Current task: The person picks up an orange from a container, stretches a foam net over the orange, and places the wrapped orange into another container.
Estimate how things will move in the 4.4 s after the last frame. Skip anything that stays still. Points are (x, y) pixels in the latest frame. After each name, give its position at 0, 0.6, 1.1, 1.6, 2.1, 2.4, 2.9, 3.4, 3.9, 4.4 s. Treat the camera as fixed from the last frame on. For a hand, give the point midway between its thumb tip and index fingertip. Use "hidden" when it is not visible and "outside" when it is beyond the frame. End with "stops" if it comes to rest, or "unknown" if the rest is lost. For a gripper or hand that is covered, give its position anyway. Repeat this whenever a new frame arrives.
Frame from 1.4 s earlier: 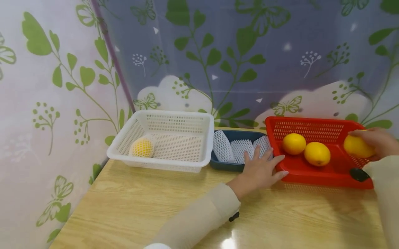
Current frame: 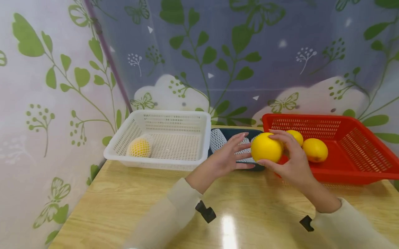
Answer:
orange: (266, 149) (245, 165) (237, 161) (235, 174) (235, 173) (232, 176) (233, 179) (233, 189) (233, 196) (235, 201)
left hand: (245, 134) (237, 154) (235, 162) (236, 182) (217, 151) (225, 160) (230, 173) (230, 183) (230, 189) (235, 192)
right hand: (263, 149) (241, 162) (247, 152) (236, 165) (234, 166) (233, 175) (233, 177) (232, 186) (232, 192) (236, 163)

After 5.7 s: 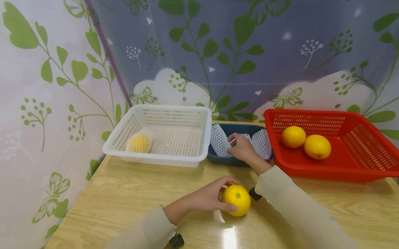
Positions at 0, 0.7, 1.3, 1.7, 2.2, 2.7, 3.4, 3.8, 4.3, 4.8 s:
white foam net: (220, 140) (224, 136) (229, 134) (232, 134) (231, 142) (230, 147) (238, 163) (236, 171) (233, 164) (235, 177)
left hand: (235, 191) (235, 195) (235, 194) (229, 176) (217, 129) (215, 132) (223, 145) (227, 152) (222, 151) (224, 164)
right hand: (227, 144) (234, 139) (240, 138) (244, 142) (244, 150) (244, 150) (239, 142) (238, 148) (240, 151) (244, 167)

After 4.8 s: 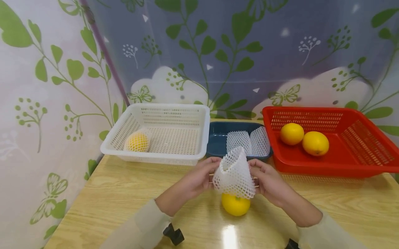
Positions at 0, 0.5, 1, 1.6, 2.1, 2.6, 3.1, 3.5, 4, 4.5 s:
orange: (236, 201) (236, 201) (236, 201) (237, 200) (236, 189) (236, 169) (234, 164) (233, 163) (233, 166) (234, 167)
white foam net: (234, 175) (238, 188) (238, 193) (237, 197) (237, 182) (237, 161) (233, 156) (232, 154) (233, 159) (233, 163)
left hand: (223, 162) (223, 184) (224, 190) (226, 191) (224, 179) (222, 156) (223, 154) (222, 152) (222, 156) (221, 160)
right hand: (243, 165) (247, 180) (247, 187) (243, 183) (243, 171) (245, 154) stops

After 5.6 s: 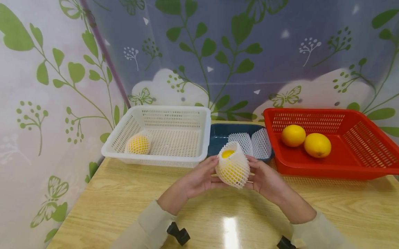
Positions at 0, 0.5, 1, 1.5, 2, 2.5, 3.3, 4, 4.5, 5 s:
orange: (233, 167) (233, 166) (232, 168) (232, 165) (230, 164) (228, 163) (228, 162) (229, 163) (226, 164) (226, 161)
white foam net: (233, 165) (233, 164) (232, 167) (232, 163) (231, 164) (228, 161) (228, 160) (229, 163) (226, 164) (226, 159)

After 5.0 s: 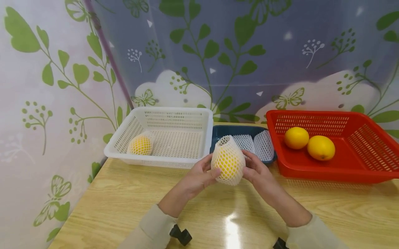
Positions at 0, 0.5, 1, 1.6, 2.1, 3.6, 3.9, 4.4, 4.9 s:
orange: (228, 163) (232, 166) (231, 167) (229, 172) (231, 175) (228, 171) (214, 157) (167, 129) (151, 120)
white foam net: (228, 160) (232, 166) (231, 166) (229, 171) (231, 174) (228, 171) (214, 157) (167, 129) (151, 119)
left hand: (220, 158) (222, 162) (223, 160) (223, 164) (226, 167) (220, 162) (207, 152) (165, 123) (150, 114)
right hand: (240, 156) (239, 158) (238, 158) (238, 163) (239, 164) (235, 160) (236, 148) (216, 144) (201, 141)

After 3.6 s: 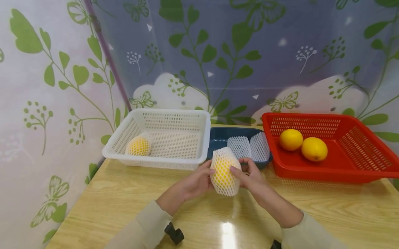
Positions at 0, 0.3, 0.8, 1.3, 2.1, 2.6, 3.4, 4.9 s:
orange: (225, 171) (212, 158) (167, 129) (151, 121) (156, 132) (161, 140) (163, 143) (164, 144)
white foam net: (225, 171) (212, 157) (167, 129) (151, 120) (157, 131) (163, 139) (164, 141) (162, 144)
left hand: (217, 162) (205, 152) (165, 124) (149, 115) (159, 125) (167, 137) (170, 140) (207, 124)
right hand: (233, 160) (234, 149) (214, 145) (199, 142) stops

